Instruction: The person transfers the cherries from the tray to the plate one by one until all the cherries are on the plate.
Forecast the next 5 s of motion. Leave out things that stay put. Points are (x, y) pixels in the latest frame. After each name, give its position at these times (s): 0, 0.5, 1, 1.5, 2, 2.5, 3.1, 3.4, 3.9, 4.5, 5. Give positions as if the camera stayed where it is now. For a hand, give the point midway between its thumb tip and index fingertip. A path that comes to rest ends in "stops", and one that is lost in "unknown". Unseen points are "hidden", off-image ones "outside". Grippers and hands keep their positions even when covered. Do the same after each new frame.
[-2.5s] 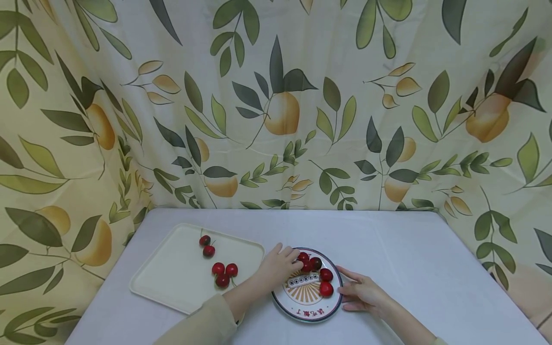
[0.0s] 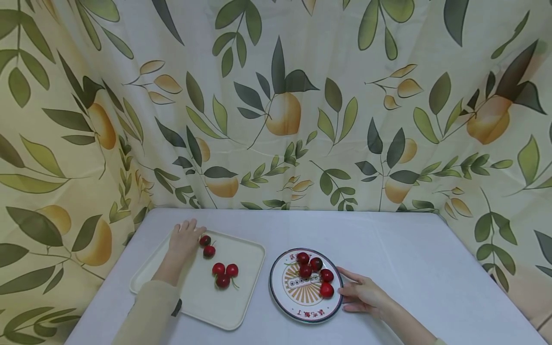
red cherry: (205, 241) (206, 241) (204, 236) (211, 230) (248, 224) (292, 248) (313, 278) (314, 282) stops
left hand: (210, 233) (208, 240) (207, 242) (212, 234) (241, 228) (284, 249) (307, 279) (308, 282) (308, 285) (308, 283) (300, 271)

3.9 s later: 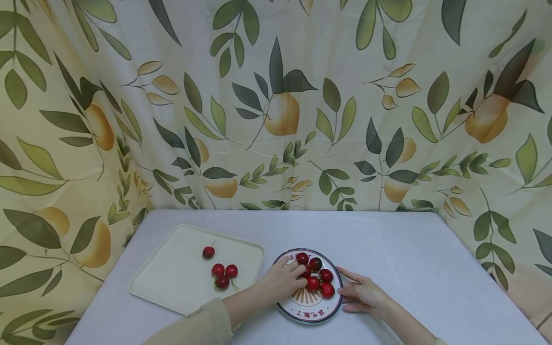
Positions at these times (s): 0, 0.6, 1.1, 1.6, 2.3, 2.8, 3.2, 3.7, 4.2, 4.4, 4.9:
red cherry: (208, 252) (208, 252) (208, 252) (208, 252) (208, 252) (208, 251) (206, 250) (207, 248) (215, 241) (227, 237) (266, 243)
left hand: (308, 285) (307, 283) (299, 272) (257, 243) (219, 241) (211, 246) (208, 248) (208, 248) (216, 244) (224, 240) (261, 244)

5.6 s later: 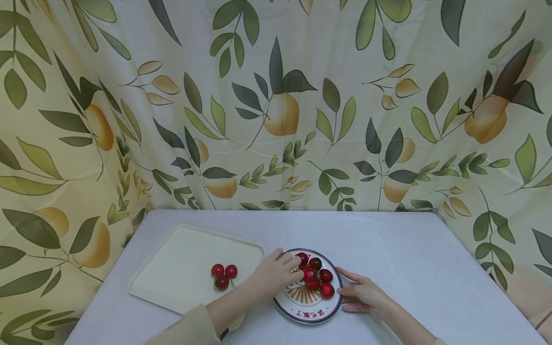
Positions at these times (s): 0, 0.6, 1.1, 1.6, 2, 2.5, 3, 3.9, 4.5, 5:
red cherry: (310, 277) (319, 296) stops
left hand: (305, 277) (315, 297) (313, 300) (312, 297) (301, 284) (261, 272) (231, 273) (222, 280) (226, 276) (232, 274)

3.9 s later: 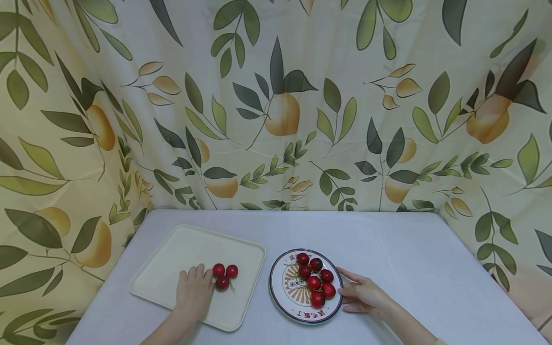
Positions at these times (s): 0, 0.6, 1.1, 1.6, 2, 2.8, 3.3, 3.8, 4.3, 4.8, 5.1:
red cherry: (218, 270) (222, 268) (227, 267) (229, 265) (228, 265) (227, 268) (227, 268) (241, 251) (267, 248) (284, 258) (290, 265)
left hand: (222, 280) (227, 276) (233, 274) (235, 271) (232, 272) (225, 274) (227, 272) (237, 255) (264, 251) (281, 260) (286, 265)

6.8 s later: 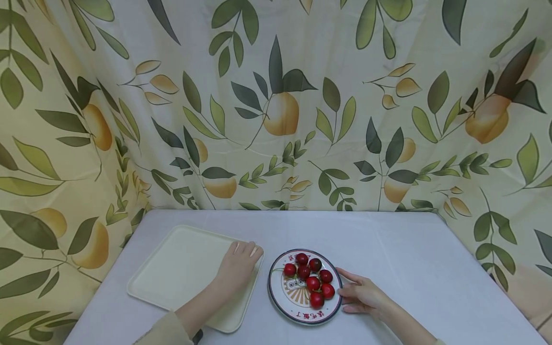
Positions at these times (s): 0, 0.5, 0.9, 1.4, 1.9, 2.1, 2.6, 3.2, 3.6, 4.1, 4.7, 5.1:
dark red cherry: (234, 278) (234, 278) (234, 278) (233, 278) (235, 278) (236, 277) (247, 272) (281, 271) (297, 269) (298, 278) (297, 284) (297, 284)
left hand: (265, 257) (238, 265) (234, 276) (232, 276) (233, 278) (233, 278) (241, 273) (274, 269) (290, 268) (292, 278) stops

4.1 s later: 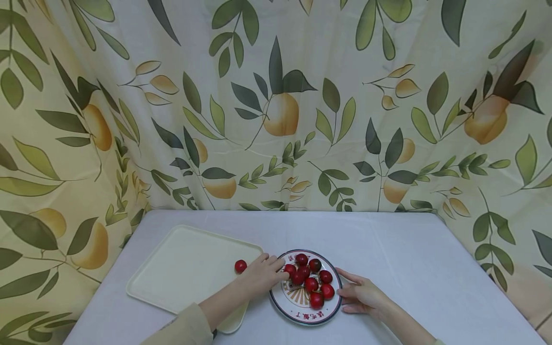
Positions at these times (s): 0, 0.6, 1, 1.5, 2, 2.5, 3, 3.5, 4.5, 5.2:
red cherry: (241, 266) (241, 266) (241, 266) (241, 266) (241, 266) (240, 268) (243, 267) (245, 267) (295, 286) (299, 300)
left hand: (292, 278) (293, 283) (293, 282) (279, 267) (254, 266) (244, 270) (240, 269) (240, 267) (289, 285) (295, 295)

